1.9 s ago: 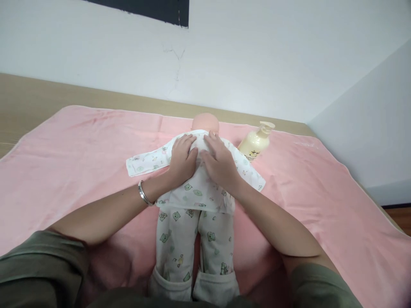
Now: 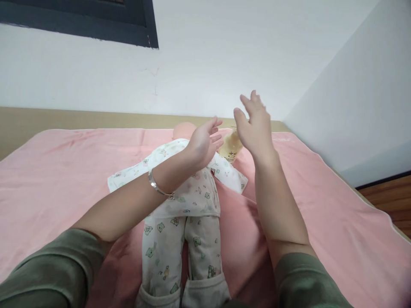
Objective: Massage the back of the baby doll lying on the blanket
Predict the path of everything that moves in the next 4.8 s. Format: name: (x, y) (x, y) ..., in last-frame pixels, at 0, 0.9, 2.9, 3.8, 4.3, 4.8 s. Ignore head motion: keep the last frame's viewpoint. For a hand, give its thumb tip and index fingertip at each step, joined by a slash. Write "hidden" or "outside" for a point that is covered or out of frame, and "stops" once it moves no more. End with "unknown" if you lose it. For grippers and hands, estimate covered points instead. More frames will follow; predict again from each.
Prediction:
left hand: (212, 116)/(225, 120) (173, 129)/(197, 132) (109, 123)/(190, 111) unknown
right hand: (237, 106)/(237, 93) (226, 125)/(224, 133) (115, 193)/(160, 106) (80, 297)/(26, 253) unknown

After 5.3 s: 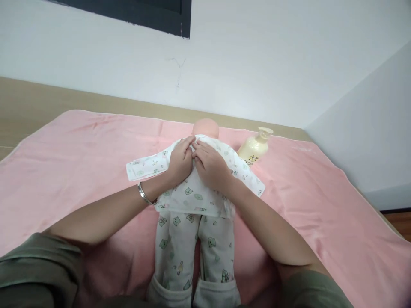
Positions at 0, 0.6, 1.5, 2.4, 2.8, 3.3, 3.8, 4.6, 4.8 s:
left hand: (189, 146)/(195, 137) (188, 150)/(197, 141) (189, 151)/(197, 143) (188, 151)/(197, 141) (196, 148)/(198, 139) (198, 147)/(199, 140) (198, 147)/(199, 140) (200, 155)/(200, 147) (198, 147)/(197, 147)
right hand: (197, 155)/(189, 156) (197, 158)/(193, 145) (196, 164)/(198, 147) (198, 153)/(193, 140) (205, 149)/(214, 140) (206, 149)/(214, 143) (205, 149)/(214, 142) (207, 152)/(209, 141) (205, 161)/(204, 152)

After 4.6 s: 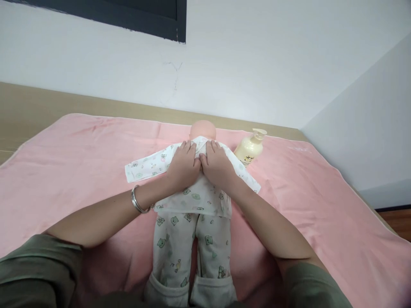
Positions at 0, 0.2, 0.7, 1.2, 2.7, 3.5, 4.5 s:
left hand: (196, 156)/(197, 148) (194, 149)/(194, 148) (197, 155)/(195, 144) (198, 158)/(195, 145) (194, 154)/(196, 145) (195, 155)/(196, 145) (241, 114)/(254, 121)
right hand: (203, 152)/(205, 143) (201, 162)/(201, 153) (203, 154)/(207, 145) (205, 150)/(207, 143) (207, 150)/(201, 136) (213, 145)/(207, 128) (249, 122)/(252, 112)

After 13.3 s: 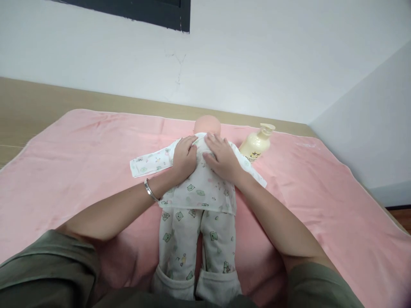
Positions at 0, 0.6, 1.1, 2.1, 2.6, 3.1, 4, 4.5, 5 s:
left hand: (194, 145)/(200, 139) (194, 145)/(200, 139) (200, 147)/(201, 138) (196, 141)/(200, 143) (199, 145)/(202, 141) (203, 150)/(206, 146) (199, 151)/(202, 140) (202, 151)/(204, 142) (204, 153)/(206, 150)
right hand: (204, 153)/(203, 139) (210, 147)/(213, 134) (209, 145)/(212, 133) (204, 161)/(207, 145) (204, 158)/(210, 143) (209, 151)/(209, 142) (209, 149)/(212, 136) (211, 148)/(210, 143) (211, 148)/(210, 152)

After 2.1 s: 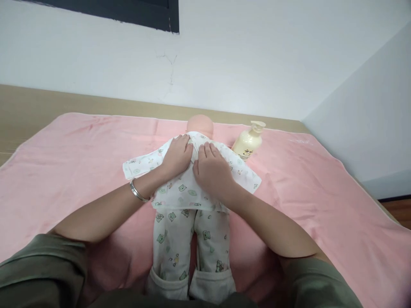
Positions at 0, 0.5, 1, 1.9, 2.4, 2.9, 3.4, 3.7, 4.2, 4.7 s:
left hand: (189, 141)/(194, 142) (191, 144)/(196, 140) (195, 150)/(199, 145) (192, 150)/(195, 139) (194, 150)/(197, 141) (196, 152)/(199, 149) (193, 144)/(194, 144) (194, 150)/(195, 145) (196, 153)/(199, 148) unknown
right hand: (197, 160)/(200, 144) (197, 157)/(202, 142) (202, 150)/(203, 142) (202, 147)/(205, 135) (203, 147)/(203, 142) (204, 147)/(203, 150) (199, 154)/(200, 144) (202, 150)/(204, 146) (206, 143)/(208, 143) (199, 156)/(199, 144)

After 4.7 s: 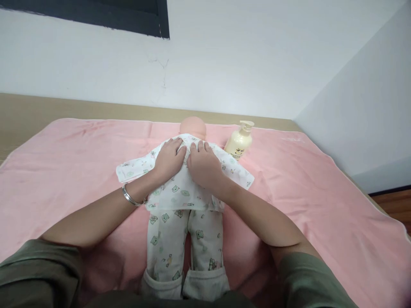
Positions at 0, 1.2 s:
right hand: (191, 156)/(191, 145) (193, 148)/(188, 134)

